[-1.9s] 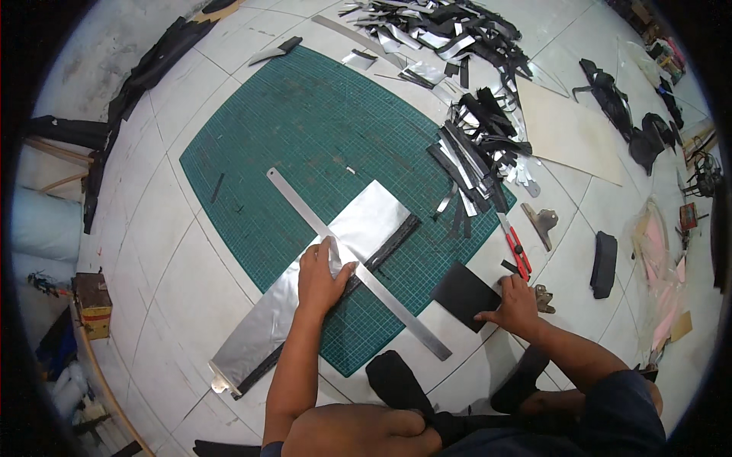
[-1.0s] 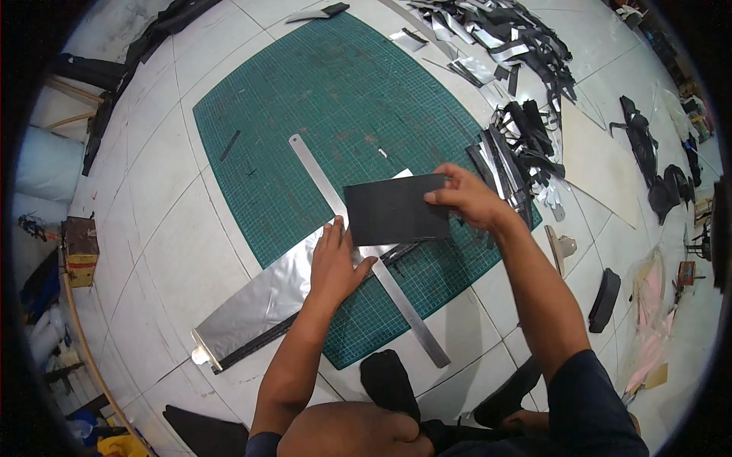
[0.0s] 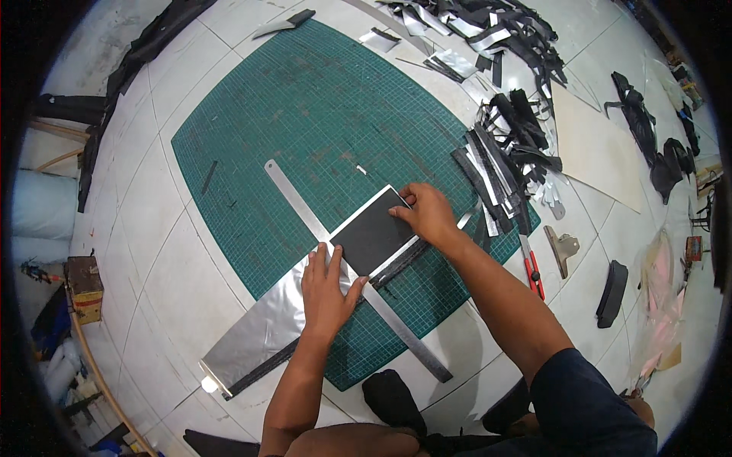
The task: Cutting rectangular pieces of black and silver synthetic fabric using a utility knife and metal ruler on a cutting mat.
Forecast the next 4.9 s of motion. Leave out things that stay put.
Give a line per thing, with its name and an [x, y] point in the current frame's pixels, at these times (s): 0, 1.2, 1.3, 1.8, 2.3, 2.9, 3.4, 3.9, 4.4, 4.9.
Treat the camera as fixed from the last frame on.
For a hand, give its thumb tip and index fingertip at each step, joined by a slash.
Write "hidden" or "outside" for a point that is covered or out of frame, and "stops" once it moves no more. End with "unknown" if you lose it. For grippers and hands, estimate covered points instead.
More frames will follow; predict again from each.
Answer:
black rectangular template: [373, 233] [378, 230] [377, 230] [379, 229] [379, 229] [380, 227] [408, 197] [413, 186] stops
red utility knife: [532, 267] [532, 267] [532, 267] [532, 267] [532, 267] [532, 267] [532, 267] [534, 263] [355, 256] [347, 257]
left hand: [363, 277]/[335, 245] [368, 281]/[328, 242] [367, 281]/[328, 242] [366, 280]/[328, 240] [365, 281]/[327, 241] [356, 281]/[328, 237] [360, 282]/[332, 238] [358, 280]/[321, 229] stops
right hand: [393, 209]/[405, 191] [374, 255]/[358, 232] [374, 256]/[357, 235] [371, 259]/[353, 231] [370, 262]/[349, 234] [370, 259]/[349, 232] [387, 229]/[374, 199] [527, 271]/[542, 265] [368, 280]/[375, 258] [357, 274]/[363, 263]

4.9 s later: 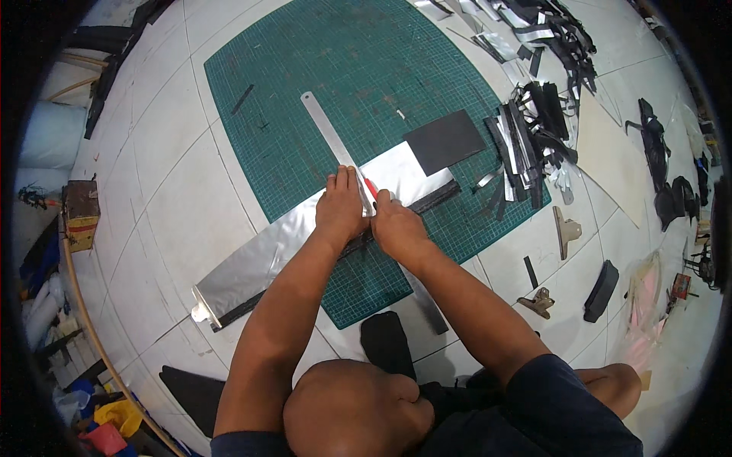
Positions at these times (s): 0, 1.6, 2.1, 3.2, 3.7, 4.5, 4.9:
red utility knife: [372, 190] [394, 183] [367, 188] [403, 204] [381, 204] [374, 197] [414, 257]
right hand: [376, 211]/[383, 201] [398, 202]/[407, 189] [373, 211]/[382, 202] [394, 218]/[409, 211] [385, 224]/[397, 213] [387, 221]/[392, 213] [427, 278]/[431, 269]

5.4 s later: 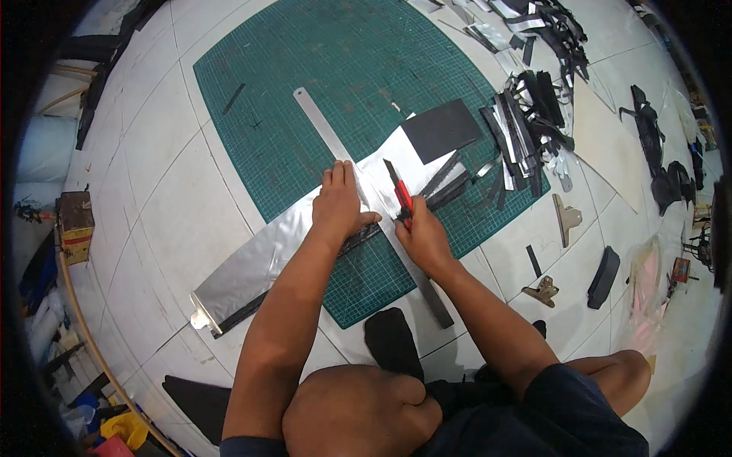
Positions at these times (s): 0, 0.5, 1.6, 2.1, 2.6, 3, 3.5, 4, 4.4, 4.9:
red utility knife: [403, 197] [391, 194] [387, 210] [418, 241] [372, 189] [373, 189] [417, 254] [459, 192] [451, 192] [450, 186]
left hand: [375, 216]/[345, 158] [371, 217]/[342, 159] [369, 217]/[344, 159] [370, 216]/[341, 158] [366, 214]/[344, 159] [367, 216]/[343, 159] [373, 215]/[344, 157] [367, 206]/[341, 159] [389, 171]/[365, 145] [393, 172]/[372, 145]
right hand: [399, 220]/[411, 204] [391, 218]/[402, 207] [396, 230]/[399, 223] [427, 265]/[435, 255] [377, 213]/[385, 204] [382, 214]/[388, 206] [432, 274]/[435, 267] [426, 192]/[443, 194] [418, 191]/[436, 190] [418, 191]/[436, 188]

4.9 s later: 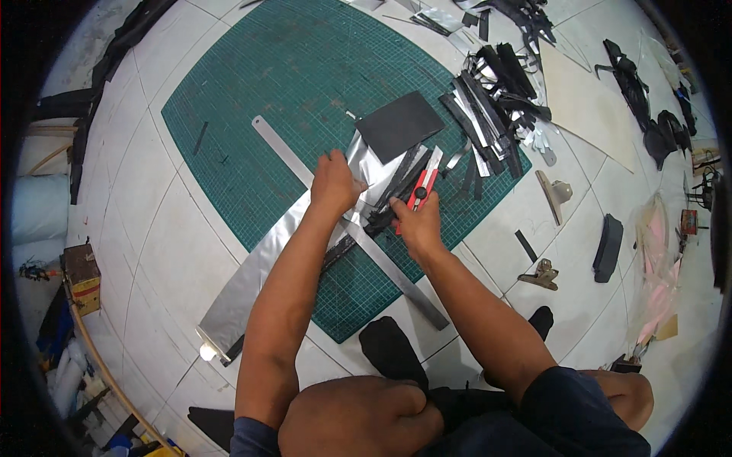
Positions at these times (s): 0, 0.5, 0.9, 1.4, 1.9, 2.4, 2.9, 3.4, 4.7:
red utility knife: [423, 185] [462, 195] [517, 219] [515, 231] stops
stack of silver and black fabric rectangles: [383, 177] [389, 184] [396, 153] [412, 183] [438, 229] [436, 238] [428, 217] [429, 206] [423, 189]
left hand: [364, 182]/[339, 158] [362, 172]/[358, 161] [376, 151]/[368, 139] [404, 202]/[395, 190] [397, 197]/[403, 200] [415, 222]/[413, 210] [414, 218]/[402, 205] [409, 209]/[394, 191] [381, 185]/[386, 179]
right hand: [391, 196]/[410, 189] [443, 204]/[458, 200] [507, 224]/[521, 216] [424, 226]/[422, 216] [457, 228]/[456, 221] [442, 230]/[452, 218] [441, 223]/[453, 206] [438, 215]/[459, 190] [462, 199]/[463, 191]

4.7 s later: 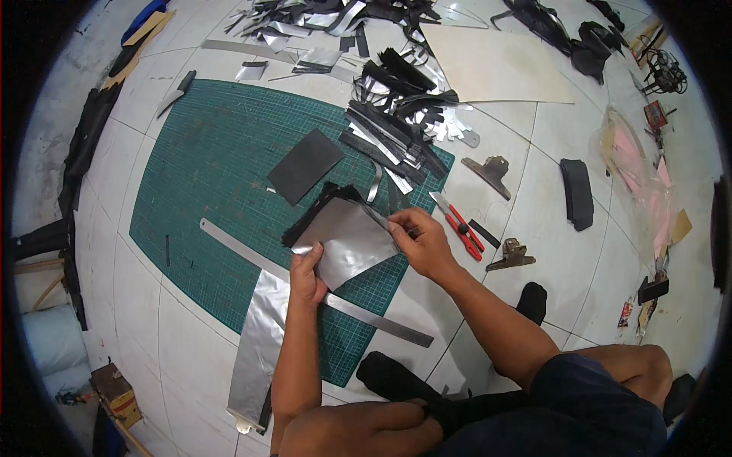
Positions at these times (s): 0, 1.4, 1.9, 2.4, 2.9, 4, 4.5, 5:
left hand: [319, 240]/[323, 232] [331, 239]/[328, 232] [331, 240]/[328, 232] [333, 238]/[330, 230] [334, 247]/[330, 238] [343, 252]/[325, 230] [342, 249]/[325, 231] [335, 238]/[321, 227]
right hand: [390, 225]/[391, 216] [374, 221]/[379, 210] [372, 230]/[380, 216] [375, 230]/[388, 227] [371, 235]/[383, 211] [373, 233]/[379, 206] [372, 231]/[378, 205] [359, 234]/[370, 211]

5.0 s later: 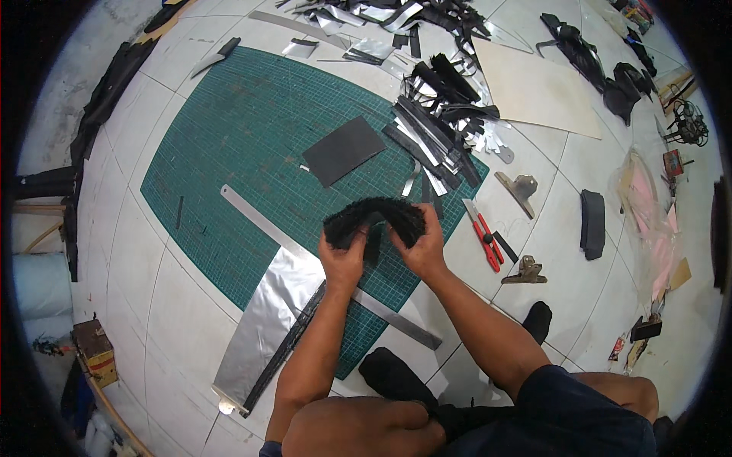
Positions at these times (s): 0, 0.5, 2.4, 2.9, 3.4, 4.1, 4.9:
stack of silver and black fabric rectangles: [374, 219] [376, 218] [376, 218] [377, 216] [377, 208] [382, 209] [377, 203]
left hand: [364, 226]/[352, 214] [362, 225]/[353, 213] [364, 224]/[355, 213] [361, 218]/[351, 206] [358, 214]/[346, 202] [360, 216]/[349, 204] [348, 197]/[338, 188]

